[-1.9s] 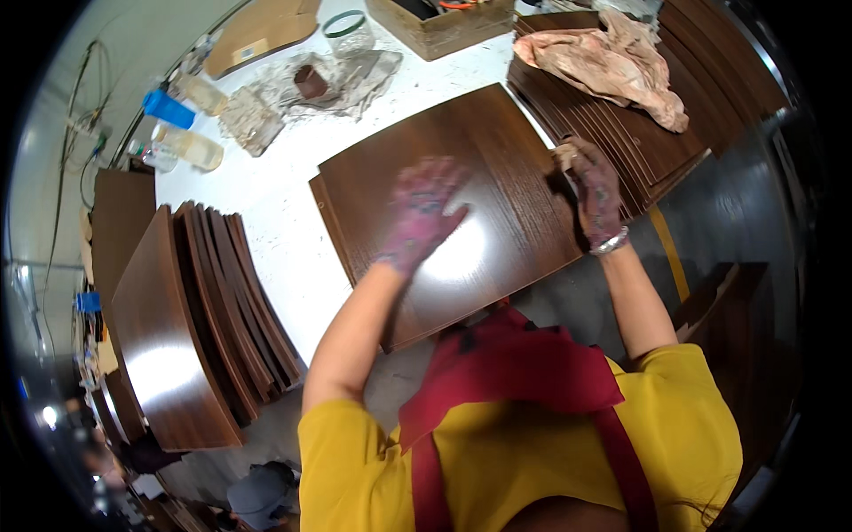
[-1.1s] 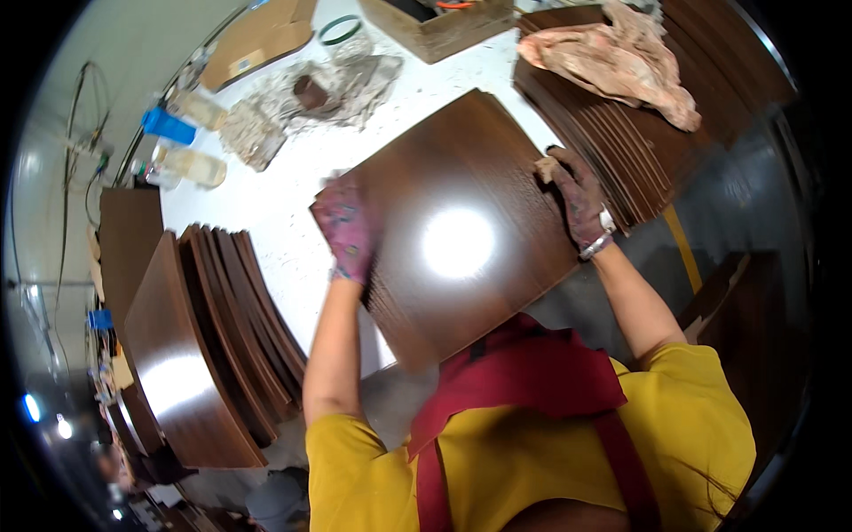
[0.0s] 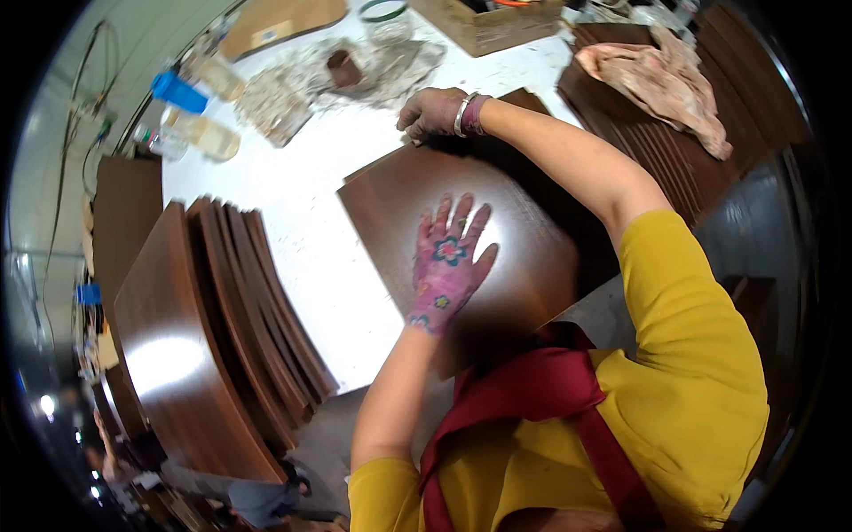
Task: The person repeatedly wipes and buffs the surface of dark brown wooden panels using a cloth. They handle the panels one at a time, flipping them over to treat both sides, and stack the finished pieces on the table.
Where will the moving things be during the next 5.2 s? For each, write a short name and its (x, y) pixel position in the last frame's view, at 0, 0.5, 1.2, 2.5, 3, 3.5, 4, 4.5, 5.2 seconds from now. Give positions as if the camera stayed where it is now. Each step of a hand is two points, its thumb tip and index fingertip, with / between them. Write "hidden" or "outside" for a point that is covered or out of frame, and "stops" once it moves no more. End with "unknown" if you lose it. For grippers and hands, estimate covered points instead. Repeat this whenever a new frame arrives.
small beige cloth wad: (407, 136) (535, 79) (588, 165) (533, 94) (604, 188) (646, 270) (609, 292) (495, 349) hidden
left hand: (491, 247)/(483, 208) (483, 245)/(473, 203) (477, 240)/(470, 200) (481, 203)/(479, 167) (487, 193)/(482, 159) (461, 216)/(462, 183) (459, 217)/(458, 183) (464, 214)/(461, 182) (544, 314)/(538, 269)
right hand: (414, 140)/(407, 132) (539, 83)/(534, 78) (590, 160)/(592, 159) (536, 94)/(533, 97) (604, 184)/(604, 181) (644, 275)/(651, 260) (597, 298)/(608, 286) (494, 350)/(499, 342) (434, 360)/(424, 340)

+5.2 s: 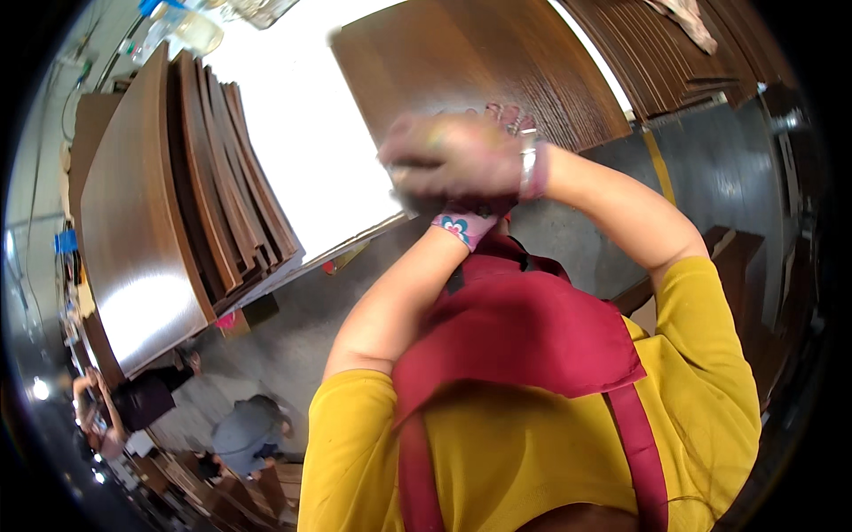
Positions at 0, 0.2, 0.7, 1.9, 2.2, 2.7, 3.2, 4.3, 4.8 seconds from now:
small beige cloth wad: hidden hidden hidden (313, 32) (328, 10) (346, 11) (377, 0) outside outside
left hand: (533, 165)/(523, 117) (531, 171)/(524, 120) (541, 180)/(522, 136) (489, 111)/(467, 86) (489, 109)/(469, 76) (483, 110)/(464, 71) (381, 75)/(348, 49) outside (299, 38)/(301, 46)
right hand: (413, 180)/(400, 159) (402, 223)/(392, 216) (380, 171)/(370, 169) (323, 36)/(313, 34) (329, 13)/(323, 7) (348, 3)/(342, 3) outside outside outside

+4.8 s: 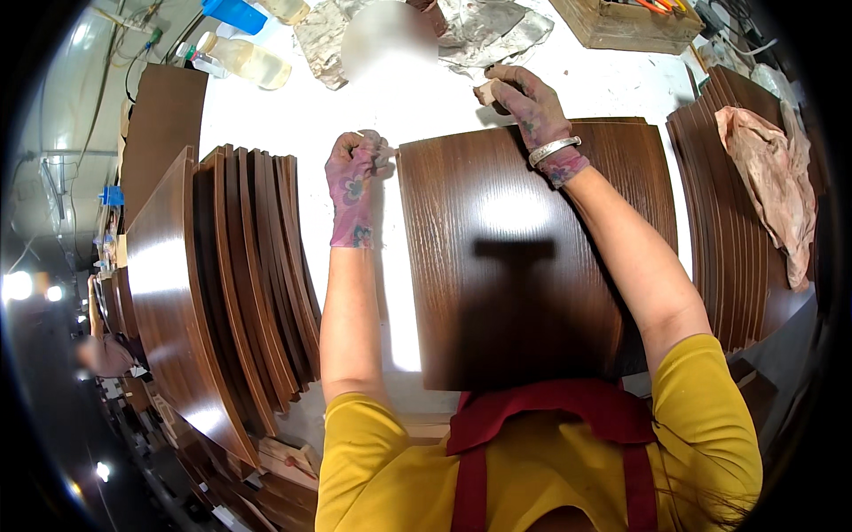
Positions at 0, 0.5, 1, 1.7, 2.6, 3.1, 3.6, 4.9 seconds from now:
large stained peach cloth: (769, 176) (769, 176) (769, 176) (769, 176) (769, 176) (777, 158) (362, 127) (350, 136)
small beige cloth wad: (486, 93) (485, 92) (484, 92) (488, 90) (528, 128) (583, 130) (576, 157) (570, 153)
left hand: (368, 133)/(369, 145) (372, 131)/(374, 142) (376, 130)/(375, 140) (383, 92)/(379, 105) outside (761, 148)/(756, 111) (341, 113)/(311, 103) (366, 145)/(372, 111)
right hand: (495, 83)/(488, 75) (495, 83)/(488, 75) (492, 84)/(486, 77) (497, 81)/(489, 74) (537, 123)/(529, 115) (589, 158)/(580, 140) (591, 152)/(579, 136) (581, 150)/(571, 135)

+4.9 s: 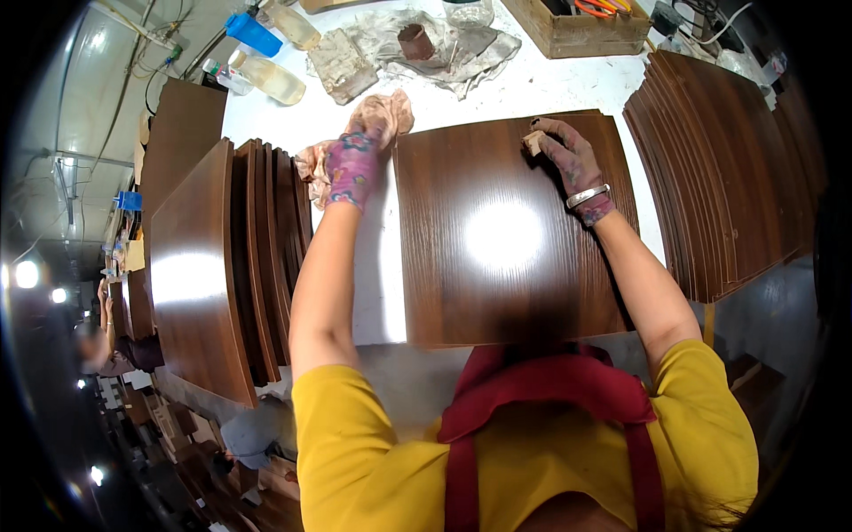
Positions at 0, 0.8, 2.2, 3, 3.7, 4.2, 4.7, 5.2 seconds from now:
dark brown wooden panel: (514, 229) (514, 229) (225, 254) (195, 268) stops
small beige cloth wad: (534, 142) (634, 231) (215, 301) (629, 189) (610, 204) (399, 137) (460, 121) (598, 102)
left hand: (370, 147)/(375, 120) (406, 305)/(400, 295) (175, 321)/(164, 310) (416, 348)/(432, 340) (476, 215)/(474, 184) (497, 217)/(485, 192) (495, 213)/(486, 181) (479, 211)/(473, 177)
right hand: (541, 138)/(534, 129) (642, 236)/(636, 221) (215, 304)/(205, 269) (659, 191)/(628, 176) (626, 206)/(607, 194) (393, 140)/(400, 131) (463, 125)/(466, 118) (598, 105)/(599, 97)

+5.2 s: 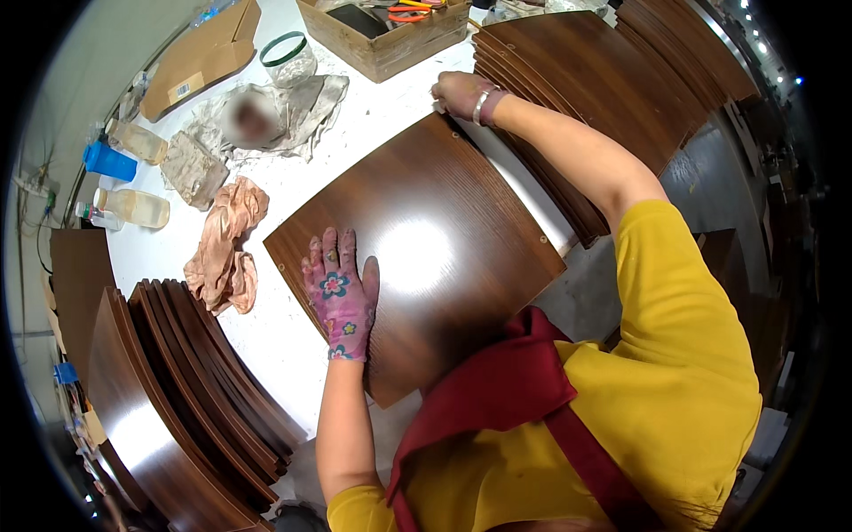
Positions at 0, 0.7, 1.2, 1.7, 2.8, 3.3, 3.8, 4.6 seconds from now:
small beige cloth wad: (439, 104) (475, 147) (556, 254) (564, 270) (369, 366) (328, 373) (261, 259) hidden
left hand: (367, 261)/(347, 233) (362, 257)/(345, 230) (357, 256)/(338, 227) (360, 248)/(339, 221) (456, 305)/(437, 273) (474, 304)/(447, 273) stops
right hand: (440, 106)/(438, 98) (476, 146)/(472, 136) (560, 262)/(554, 251) (561, 272)/(565, 259) (371, 373)/(355, 352) (355, 374)/(344, 375) (280, 262)/(271, 264) (287, 278)/(286, 276)

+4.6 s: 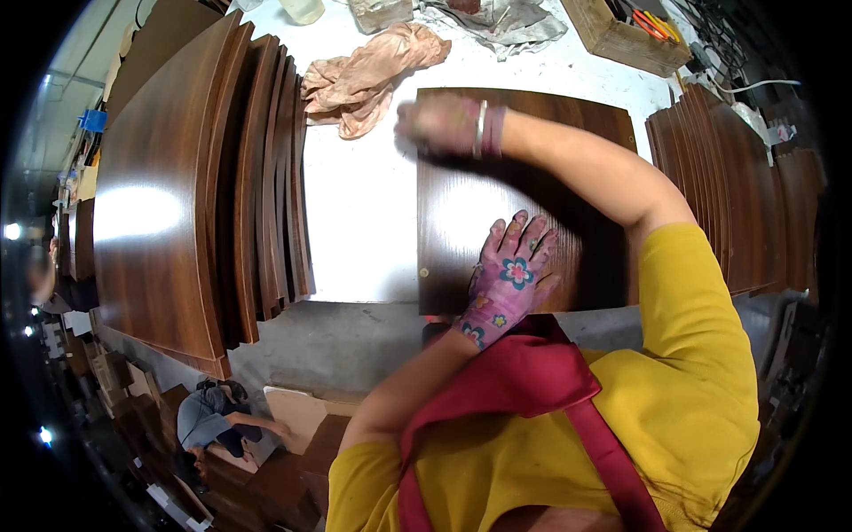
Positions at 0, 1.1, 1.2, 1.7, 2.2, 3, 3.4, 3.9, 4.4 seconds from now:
dark brown wooden panel: (530, 199) (530, 199) (530, 199) (530, 199) (530, 199) (530, 199) (530, 199) (529, 204) (477, 170)
small beige cloth wad: hidden hidden hidden (616, 206) (638, 165) (617, 104) (646, 241) (646, 244) (622, 218)
left hand: (553, 280)/(550, 232) (548, 285)/(541, 241) (547, 280)/(543, 230) (456, 285)/(458, 256) (574, 175)/(577, 142) (576, 181)/(579, 146) (580, 177)/(582, 142) (381, 256)/(363, 233) (392, 234)/(373, 207)
right hand: (412, 137)/(412, 135) (400, 225)/(404, 220) (406, 303)/(403, 296) (615, 208)/(611, 190) (636, 167)/(640, 154) (622, 97)/(618, 94) (645, 244)/(643, 236) (653, 253)/(649, 231) (636, 224)/(628, 203)

